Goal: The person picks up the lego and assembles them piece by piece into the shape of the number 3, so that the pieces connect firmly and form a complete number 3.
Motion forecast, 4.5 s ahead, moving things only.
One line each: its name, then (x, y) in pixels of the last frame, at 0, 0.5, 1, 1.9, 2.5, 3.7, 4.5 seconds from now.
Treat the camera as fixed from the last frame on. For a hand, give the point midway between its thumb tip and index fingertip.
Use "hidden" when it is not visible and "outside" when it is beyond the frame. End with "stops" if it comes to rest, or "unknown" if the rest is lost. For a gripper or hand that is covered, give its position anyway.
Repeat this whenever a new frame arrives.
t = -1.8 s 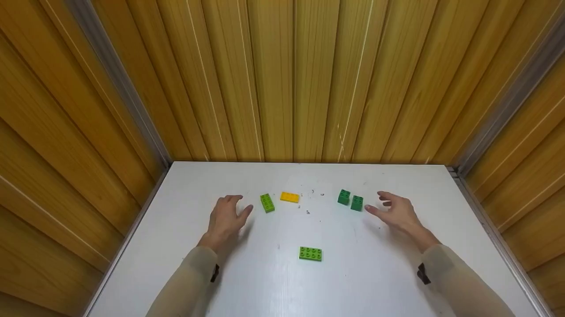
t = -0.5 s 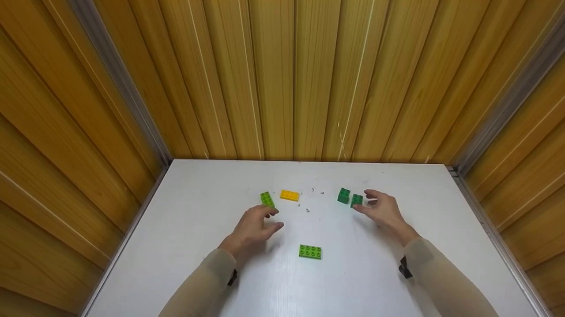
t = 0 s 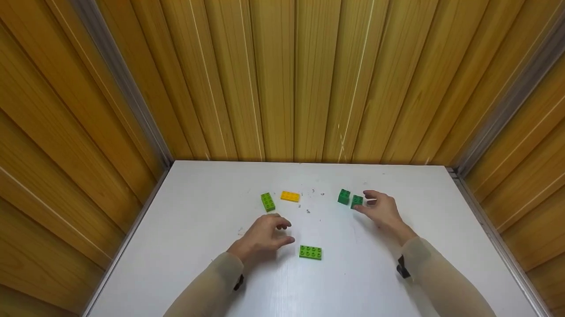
dark green square lego brick: (357, 202) (357, 202) (357, 202) (357, 202) (356, 201) (349, 199) (342, 202)
left hand: (298, 236) (308, 249) (310, 254) (310, 254) (310, 253) stops
right hand: (363, 202) (363, 201) (363, 202) (363, 202) (364, 201) (356, 201) (348, 202)

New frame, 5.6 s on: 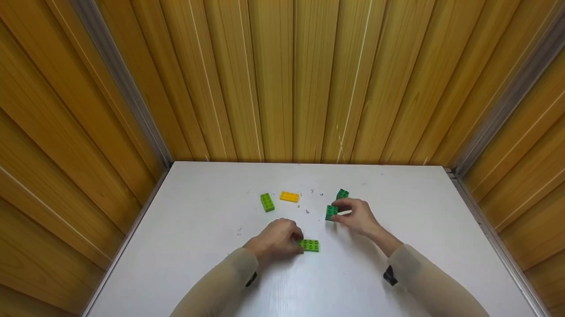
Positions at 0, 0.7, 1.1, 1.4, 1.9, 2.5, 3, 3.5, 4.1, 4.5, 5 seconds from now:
dark green square lego brick: (331, 213) (325, 221) (322, 225) (318, 230) (316, 233) (314, 236) stops
left hand: (308, 249) (308, 248) (311, 239) (316, 234) (319, 235) (318, 240) (317, 241) (315, 243) (316, 243) (311, 237) (302, 231)
right hand: (336, 214) (330, 223) (326, 227) (322, 231) (319, 236) (318, 241) stops

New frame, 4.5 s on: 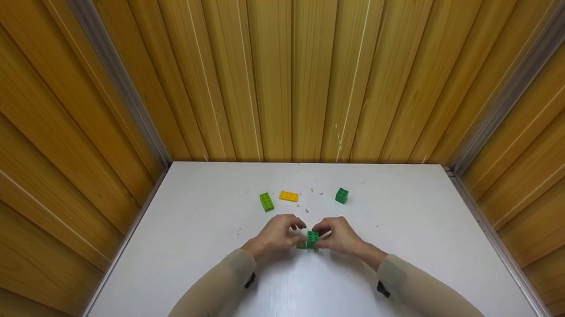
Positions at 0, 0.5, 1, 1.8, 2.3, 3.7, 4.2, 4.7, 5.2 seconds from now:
left hand: (311, 237) (302, 230) (293, 223) (280, 211) (277, 207) (272, 210) (272, 211) (275, 209) (279, 207)

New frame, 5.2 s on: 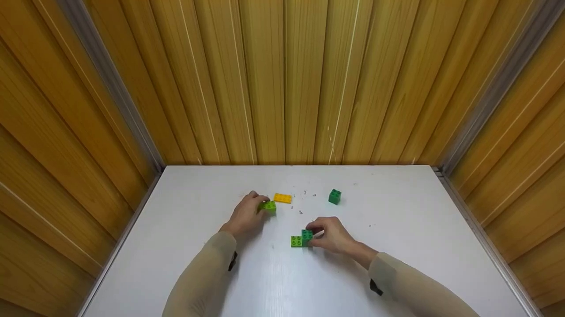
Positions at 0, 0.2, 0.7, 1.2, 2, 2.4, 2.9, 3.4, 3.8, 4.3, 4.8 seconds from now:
light green long lego brick: (268, 206) (271, 206) (280, 209) (285, 212) (295, 218) (299, 222) (302, 225) (303, 229) stops
left hand: (273, 209) (276, 210) (286, 213) (293, 215) (302, 222) (306, 225) (309, 230) (310, 234) stops
right hand: (310, 240) (310, 239) (310, 236) (311, 230) (313, 225) (312, 225) (313, 229) (313, 232) stops

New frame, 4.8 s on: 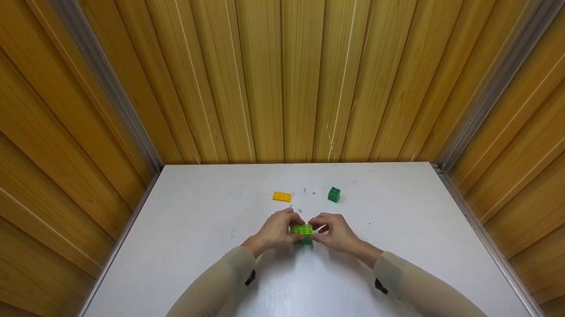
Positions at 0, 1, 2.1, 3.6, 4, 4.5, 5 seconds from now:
right hand: (312, 233) (313, 232) (326, 213) (342, 200) (344, 197) (343, 196) (340, 196)

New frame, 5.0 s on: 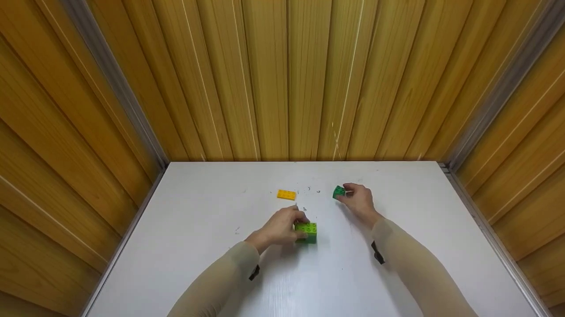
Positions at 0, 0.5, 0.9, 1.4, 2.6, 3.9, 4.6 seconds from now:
dark green square lego brick: (339, 192) (338, 192) (340, 191) (337, 191) (329, 195) (321, 207) (315, 216)
left hand: (313, 234) (313, 233) (313, 233) (313, 233) (313, 234) (314, 230) (316, 221)
right hand: (345, 194) (345, 194) (346, 192) (344, 192) (336, 196) (327, 209) (320, 218)

